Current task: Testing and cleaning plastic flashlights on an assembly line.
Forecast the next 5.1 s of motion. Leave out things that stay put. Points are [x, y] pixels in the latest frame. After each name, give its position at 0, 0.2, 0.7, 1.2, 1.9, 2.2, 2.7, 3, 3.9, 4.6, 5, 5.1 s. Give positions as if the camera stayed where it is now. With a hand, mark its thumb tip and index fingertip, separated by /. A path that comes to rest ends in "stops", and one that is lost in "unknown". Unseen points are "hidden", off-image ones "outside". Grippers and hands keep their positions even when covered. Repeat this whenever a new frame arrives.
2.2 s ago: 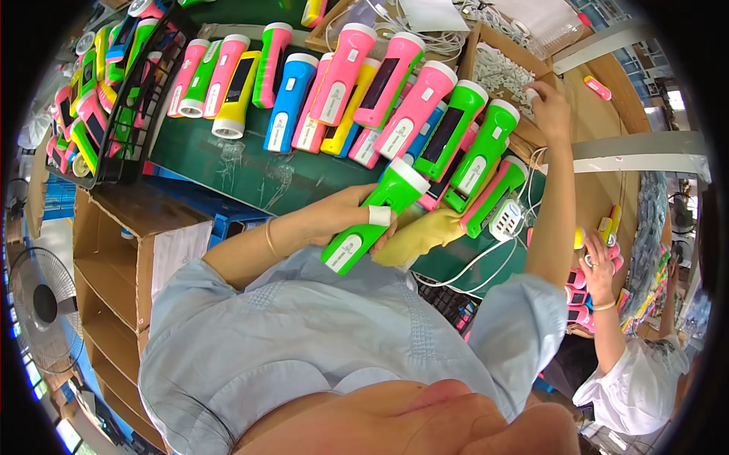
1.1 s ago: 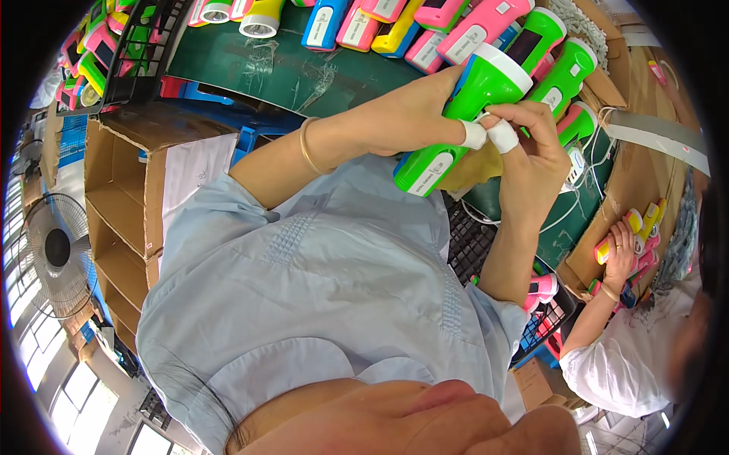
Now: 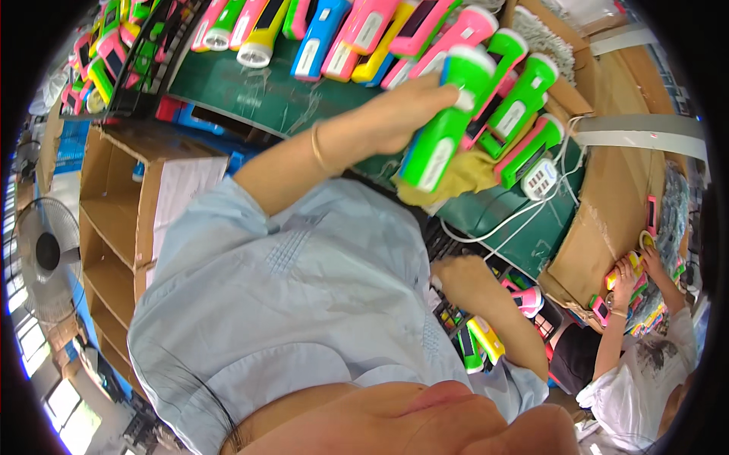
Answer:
green and blue flashlight: [447, 119] [439, 58] [439, 89] [420, 95] [434, 109] [443, 107] [444, 106] [448, 90] hidden [110, 52] stops
white charging cable: [478, 238] [492, 230] [516, 208] [482, 180] [471, 155] [478, 130] [464, 114] [458, 111] hidden hidden [480, 230] [481, 228]
left hand: [465, 100]/[467, 98] [483, 53]/outside [462, 67]/[467, 76] [391, 33]/[454, 65] [455, 120]/[448, 80] [455, 125]/[433, 70] [452, 130]/[444, 69] [442, 120]/[429, 68] [139, 2]/[120, 6] outside outside outside
right hand: [440, 280]/[442, 277] [425, 250]/[417, 242] [460, 127]/[461, 112] [398, 219]/[389, 208] [473, 165]/[463, 165] [479, 142]/[471, 144] [466, 122]/[469, 128] [461, 114]/[458, 113] [520, 139]/[505, 143] [524, 158]/[521, 133] [532, 138]/[522, 121] [547, 110]/[532, 92]

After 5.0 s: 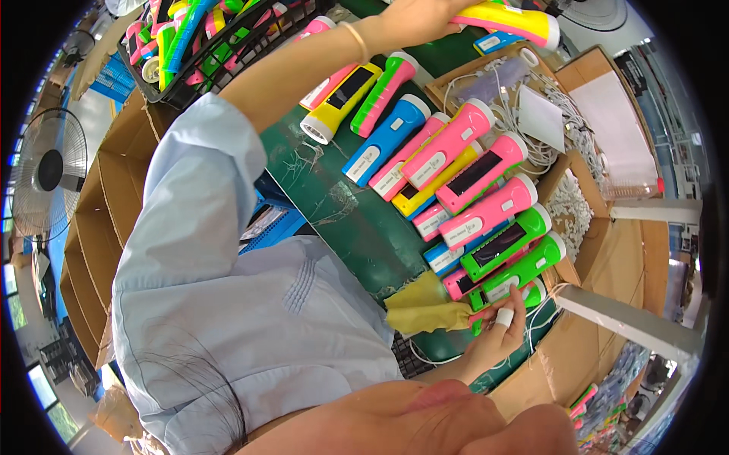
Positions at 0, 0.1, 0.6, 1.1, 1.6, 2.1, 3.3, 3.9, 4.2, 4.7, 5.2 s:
yellow and pink flashlight: [503, 20] [532, 115] [467, 393] [445, 278] [473, 260] [497, 229] [446, 307] [445, 273] [445, 271] [466, 267] [457, 291]
white charging cable: [439, 361] [440, 360] [445, 357] [488, 282] [477, 296] [499, 267] [416, 345] [469, 273] [467, 266] [467, 265] [427, 356]
left hand: [462, 32]/outside [481, 96]/[514, 66] [411, 227]/[456, 240] [479, 265]/[477, 275] [496, 249]/[495, 245] [533, 213]/[531, 208] [428, 308]/[469, 276] [449, 294]/[465, 227] [447, 289]/[462, 236] [451, 284]/[466, 234] [438, 303]/[468, 263]
right hand: [514, 305]/[514, 286] [535, 300]/[534, 269] [534, 367]/[516, 346] [490, 297]/[490, 280] [478, 311]/[476, 299] [493, 281]/[498, 276] [455, 301]/[470, 283] [466, 300]/[457, 306] [462, 288]/[459, 294] [463, 282]/[463, 281] [507, 282]/[499, 267]

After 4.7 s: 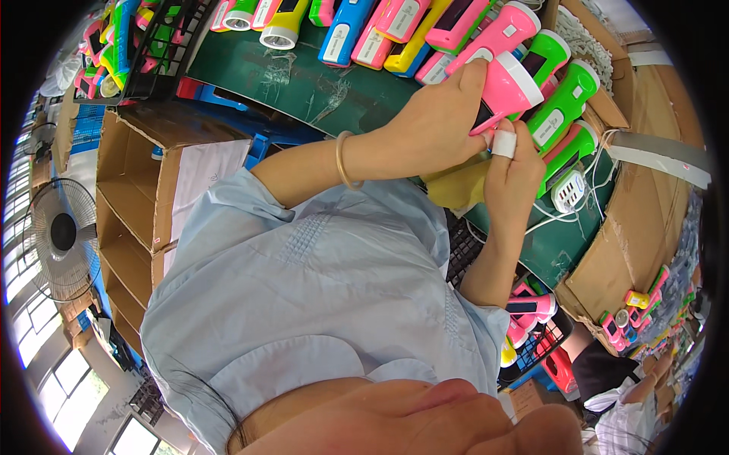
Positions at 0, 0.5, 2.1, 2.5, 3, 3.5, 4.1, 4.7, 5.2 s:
yellow and pink flashlight: [490, 100] [490, 130] [478, 93] [481, 104] [625, 269] [626, 288] stops
green and pink flashlight: hidden hidden hidden hidden hidden outside [496, 169] [450, 187] [481, 124]
white charging cable: [499, 125] [492, 241] [540, 189] [543, 195] [520, 245] [520, 245] [520, 245] [479, 231] [505, 163]
left hand: [485, 136]/[476, 72] [479, 162]/[494, 103] [451, 3]/[514, 51] [457, 10]/[511, 55] outside outside [447, 140]/[469, 142] [477, 201]/[484, 202] [512, 92]/[518, 112]
right hand: [498, 128]/[498, 130] [547, 110]/[531, 101] [471, 124]/[469, 110] [483, 126]/[478, 107] [621, 264]/[620, 259] [596, 209]/[598, 195] [585, 157]/[581, 146] [520, 135]/[508, 131] [513, 169]/[510, 156]

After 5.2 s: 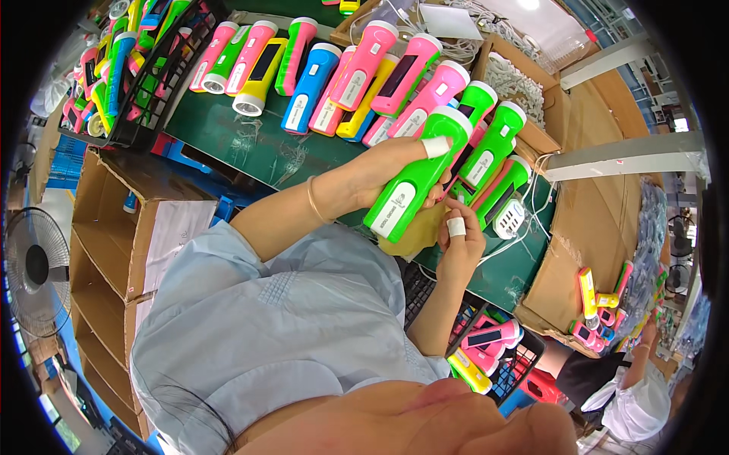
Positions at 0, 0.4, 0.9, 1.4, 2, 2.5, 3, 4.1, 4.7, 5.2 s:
green and pink flashlight: [419, 174] [440, 139] [433, 86] [425, 131] [401, 145] [407, 149] [414, 170] [421, 164] [584, 265] [577, 298]
green and pink flashlight: hidden hidden hidden hidden hidden hidden hidden hidden [337, 10] outside
white charging cable: [451, 209] [477, 198] [487, 182] [448, 154] [464, 220] [448, 197] [455, 180] [481, 225] [473, 276] [473, 276]
left hand: [443, 143]/[450, 159] [461, 121]/[465, 119] [444, 94]/[418, 54] [460, 106]/[460, 113] [378, 84]/[434, 110] [418, 121]/[435, 130] [428, 191]/[435, 131] [424, 106]/[431, 130] outside/[340, 1] outside
right hand: [454, 210]/[450, 199] [475, 207]/[468, 193] [475, 190]/[471, 177] [446, 161]/[447, 150] [383, 234]/[381, 215] [444, 203]/[440, 198] [451, 185]/[445, 189] [411, 186]/[407, 165] [579, 270]/[584, 269] [542, 225]/[537, 211]

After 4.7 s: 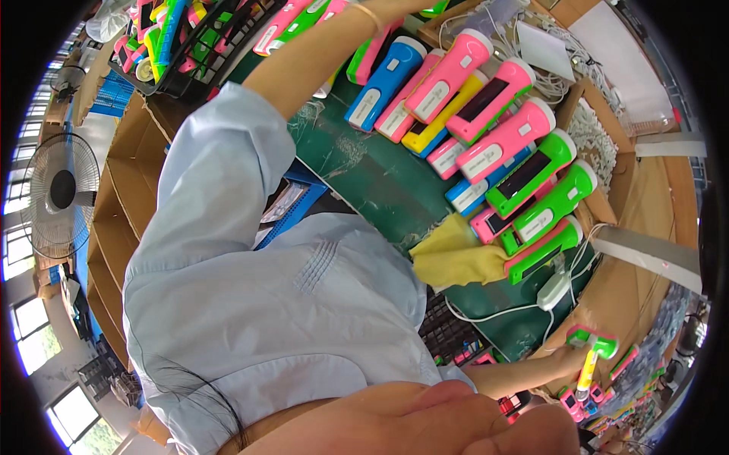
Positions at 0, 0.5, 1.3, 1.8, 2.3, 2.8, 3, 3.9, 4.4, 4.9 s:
green and pink flashlight: [592, 342] [575, 371] stops
green and pink flashlight: [433, 7] outside [445, 248] [468, 235] [454, 247] [509, 114] [495, 139] [478, 230] [476, 221] [477, 219]
white charging cable: [490, 316] [490, 316] [452, 307] [480, 243] [477, 244] [524, 244] [525, 243] [510, 289] [493, 247] [501, 216]
white USB charging hub: [554, 290] [554, 290] [554, 290] [554, 290] [554, 290] [554, 290] [554, 290] [538, 295] [543, 280] [543, 280]
left hand: [454, 2]/outside outside [465, 251]/[475, 244] [491, 192]/[496, 221] [483, 204]/[484, 235] [536, 125]/[506, 55] [534, 92]/[537, 91] [449, 99]/[516, 153] [501, 198]/[503, 186] [486, 239]/[494, 170]
right hand: [586, 346]/[591, 345] [570, 297]/[571, 280] [502, 230]/[524, 218] [480, 253]/[488, 236] [479, 251]/[484, 235] [520, 252]/[523, 236] [518, 252]/[523, 241] [425, 250]/[463, 237] [493, 255]/[480, 253] [496, 232]/[497, 237]

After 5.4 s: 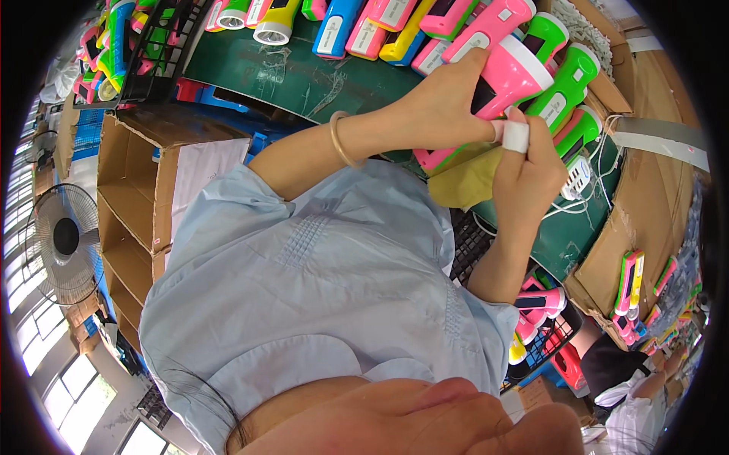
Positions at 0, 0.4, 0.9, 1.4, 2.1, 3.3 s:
green and pink flashlight: [487, 100] [554, 107] [628, 263] [627, 267] [624, 275] [624, 275]
green and yellow flashlight: hidden hidden outside [624, 274] [487, 102] [474, 158]
white charging cable: [510, 114] [524, 167] [531, 225] [531, 225] [510, 152] [503, 236]
left hand: [502, 121]/[482, 59] [561, 111]/[553, 66] outside [470, 120]/[497, 170] [513, 66]/[527, 95] [506, 186]/[510, 147]
right hand: [515, 124]/[520, 130] [550, 152]/[538, 132] [618, 234]/[626, 225] [641, 190]/[626, 174] [517, 161]/[513, 145] [519, 99]/[514, 98]

